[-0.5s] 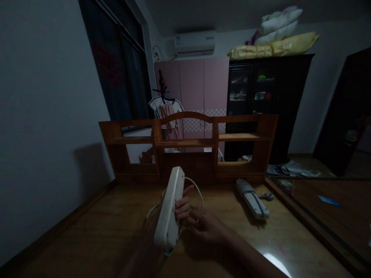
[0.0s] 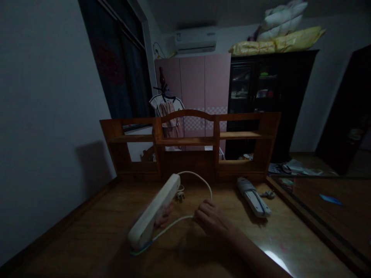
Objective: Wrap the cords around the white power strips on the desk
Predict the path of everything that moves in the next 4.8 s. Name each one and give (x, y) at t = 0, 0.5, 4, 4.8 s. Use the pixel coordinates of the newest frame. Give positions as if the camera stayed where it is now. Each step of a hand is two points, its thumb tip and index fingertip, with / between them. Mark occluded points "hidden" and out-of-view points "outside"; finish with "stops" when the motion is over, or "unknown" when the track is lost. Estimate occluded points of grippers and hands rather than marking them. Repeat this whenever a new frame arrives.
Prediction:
white power strip with white cord: (155, 210) (179, 253) outside outside
right hand: (196, 220)/(199, 220) (202, 222)/(195, 221) (191, 178)/(199, 175) (161, 231)/(149, 232)

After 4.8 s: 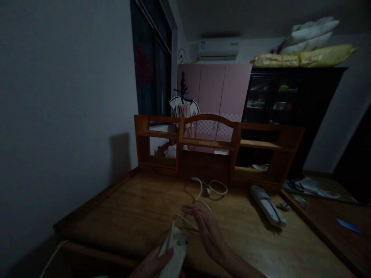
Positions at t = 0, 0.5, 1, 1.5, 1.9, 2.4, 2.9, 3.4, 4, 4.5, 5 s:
white power strip with white cord: (164, 250) (164, 248) (185, 215) (199, 199) (197, 197) (195, 193) (199, 192) (207, 192) (210, 198) (209, 203) (218, 218)
right hand: (196, 214)/(184, 215) (181, 239)/(179, 244) (216, 205)/(217, 207) (222, 201)/(226, 207) (221, 204)/(224, 208) (222, 202)/(224, 205) (221, 205)/(222, 206) (221, 205)/(225, 206) (222, 207)/(226, 206) (224, 207)/(228, 203) (230, 199)/(234, 197)

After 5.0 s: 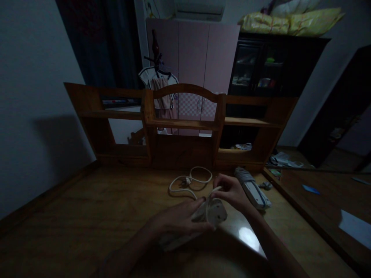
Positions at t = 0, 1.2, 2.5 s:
white power strip with white cord: (194, 224) (201, 234) (194, 207)
left hand: (209, 227)/(213, 206) (206, 216)/(216, 215) (201, 194)/(201, 185)
right hand: (210, 195)/(216, 190) (210, 185)/(215, 192) (208, 186)/(206, 187)

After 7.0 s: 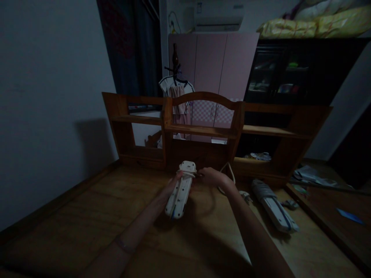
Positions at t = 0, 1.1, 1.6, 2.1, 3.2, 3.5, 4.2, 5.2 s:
white power strip with white cord: (181, 190) (180, 188) (181, 189) (179, 187) (185, 221) (186, 220) (182, 194) (176, 185)
right hand: (201, 180)/(199, 181) (192, 176)/(198, 176) (197, 173)/(200, 174) (197, 174)/(198, 175) (191, 200)/(195, 192) (190, 199)/(192, 192) (188, 177)/(190, 182) (199, 176)/(200, 176)

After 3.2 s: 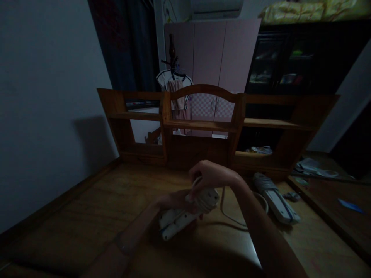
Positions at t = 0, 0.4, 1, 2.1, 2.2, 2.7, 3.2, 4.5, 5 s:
white power strip with white cord: (187, 215) (188, 215) (183, 189) (177, 181) (176, 180) (181, 186) (190, 209) (195, 206) (191, 194)
left hand: (194, 201)/(197, 196) (198, 205)/(203, 207) (182, 176)/(194, 186) (180, 166)/(184, 172) (180, 165)/(184, 172) (191, 176)/(190, 174) (202, 192)/(203, 190) unknown
right hand: (192, 195)/(196, 187) (192, 194)/(193, 187) (189, 172)/(191, 177) (200, 171)/(201, 171) (199, 171)/(199, 171) (190, 171)/(191, 173) (185, 181)/(191, 180) (200, 176)/(197, 178) (202, 177)/(199, 179)

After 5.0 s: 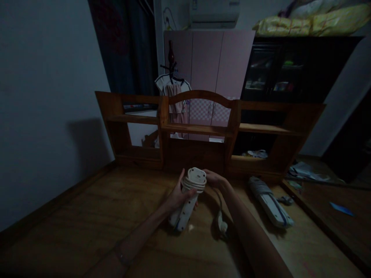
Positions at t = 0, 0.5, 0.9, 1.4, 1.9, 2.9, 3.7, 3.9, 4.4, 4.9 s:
white power strip with white cord: (187, 199) (180, 189) (182, 190) (183, 190) (185, 186) (182, 181) (182, 177) (181, 176) (184, 174) (176, 169)
left hand: (196, 190)/(187, 173) (180, 175)/(187, 182) (184, 177)/(186, 176) (186, 179)/(182, 171) (186, 180)/(188, 178) (188, 178)/(182, 171) (188, 179)/(176, 168) (188, 180)/(175, 170) (190, 182)/(179, 167) (183, 176)/(170, 161)
right hand: (198, 182)/(196, 183) (194, 181)/(190, 183) (187, 185)/(194, 186) (190, 185)/(195, 184) (189, 173)/(198, 179) (188, 168)/(194, 176) (188, 165)/(193, 170) (187, 165)/(192, 169) (192, 164)/(196, 170) (198, 171)/(200, 172)

